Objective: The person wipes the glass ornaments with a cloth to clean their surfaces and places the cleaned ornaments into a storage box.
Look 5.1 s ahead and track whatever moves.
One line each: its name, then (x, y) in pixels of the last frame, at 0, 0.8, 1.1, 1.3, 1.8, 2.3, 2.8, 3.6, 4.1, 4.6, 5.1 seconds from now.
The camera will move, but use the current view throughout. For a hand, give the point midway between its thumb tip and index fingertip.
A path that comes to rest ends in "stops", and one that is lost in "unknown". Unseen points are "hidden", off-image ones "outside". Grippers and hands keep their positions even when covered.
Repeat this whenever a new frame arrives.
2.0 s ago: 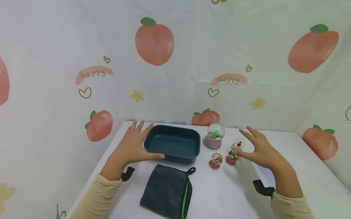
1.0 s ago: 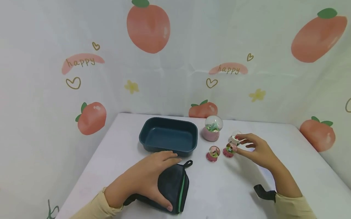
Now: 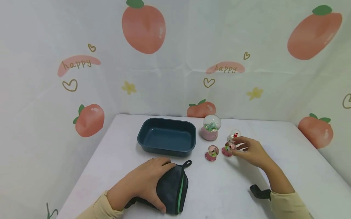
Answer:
dark gray cloth with green lining: (166, 187) (166, 187) (166, 188) (167, 189) (169, 190) (170, 192) (168, 167) (172, 156) (167, 149) stops
small pink-based snow globe: (228, 149) (229, 148) (229, 149) (228, 149) (229, 149) (232, 144) (221, 145) (187, 151) (182, 144) stops
left hand: (170, 187) (169, 189) (168, 192) (169, 192) (168, 195) (170, 193) (170, 168) (177, 147) (174, 140) (172, 143) (171, 141)
right hand: (231, 147) (228, 149) (228, 151) (227, 153) (229, 153) (231, 149) (222, 148) (187, 154) (182, 145) (184, 143) (181, 149)

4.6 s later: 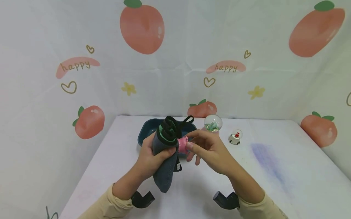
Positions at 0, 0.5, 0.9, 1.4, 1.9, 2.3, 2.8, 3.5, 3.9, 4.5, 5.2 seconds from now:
right hand: (185, 144) (181, 151) (184, 144) (182, 148) (181, 149) (182, 147) (179, 152) (180, 150) (180, 149) (181, 154) (183, 150)

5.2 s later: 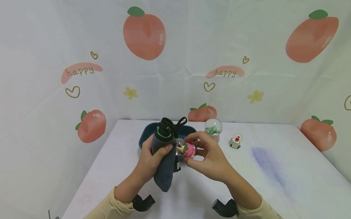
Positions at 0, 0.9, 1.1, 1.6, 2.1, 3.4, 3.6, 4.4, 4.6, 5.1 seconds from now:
small pink-based snow globe: (185, 148) (193, 143) (191, 144) (188, 149) (185, 149) stops
right hand: (184, 152) (189, 143) (187, 145) (184, 151) (185, 148) (181, 151) stops

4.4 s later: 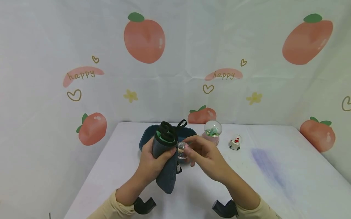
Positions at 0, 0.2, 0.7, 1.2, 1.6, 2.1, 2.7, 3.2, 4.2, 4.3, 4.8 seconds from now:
dark gray cloth with green lining: (166, 156) (165, 155) (166, 156) (166, 156) (165, 155) (158, 151) (153, 148) stops
small pink-based snow globe: (183, 150) (183, 149) (184, 150) (184, 151) (183, 150) (187, 139) (183, 140) (179, 145) (181, 149) stops
left hand: (171, 146) (171, 145) (171, 145) (172, 146) (171, 144) (161, 140) (157, 137) stops
right hand: (182, 148) (180, 152) (181, 150) (181, 149) (180, 153) (189, 143) (183, 140) (178, 145) (178, 149) (179, 148) (193, 149)

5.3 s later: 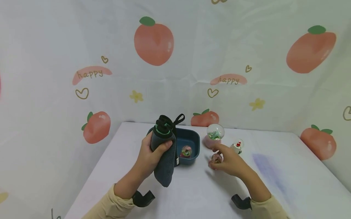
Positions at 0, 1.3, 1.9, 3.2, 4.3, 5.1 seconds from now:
small pink-based snow globe: (216, 161) (218, 157) (209, 147) (182, 143) stops
right hand: (209, 159) (214, 157) (212, 152) (186, 142) (182, 147) (180, 150)

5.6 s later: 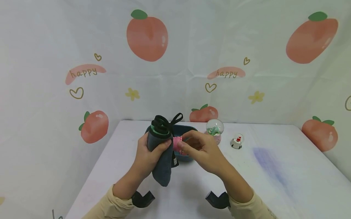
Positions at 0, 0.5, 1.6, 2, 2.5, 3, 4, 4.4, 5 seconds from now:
small pink-based snow globe: (176, 144) (175, 145) (176, 145) (176, 143) (176, 143) (176, 146) (183, 148) (187, 139) (183, 142)
right hand: (178, 145) (176, 148) (176, 150) (176, 143) (176, 144) (175, 150) (179, 145) (185, 135) (182, 142)

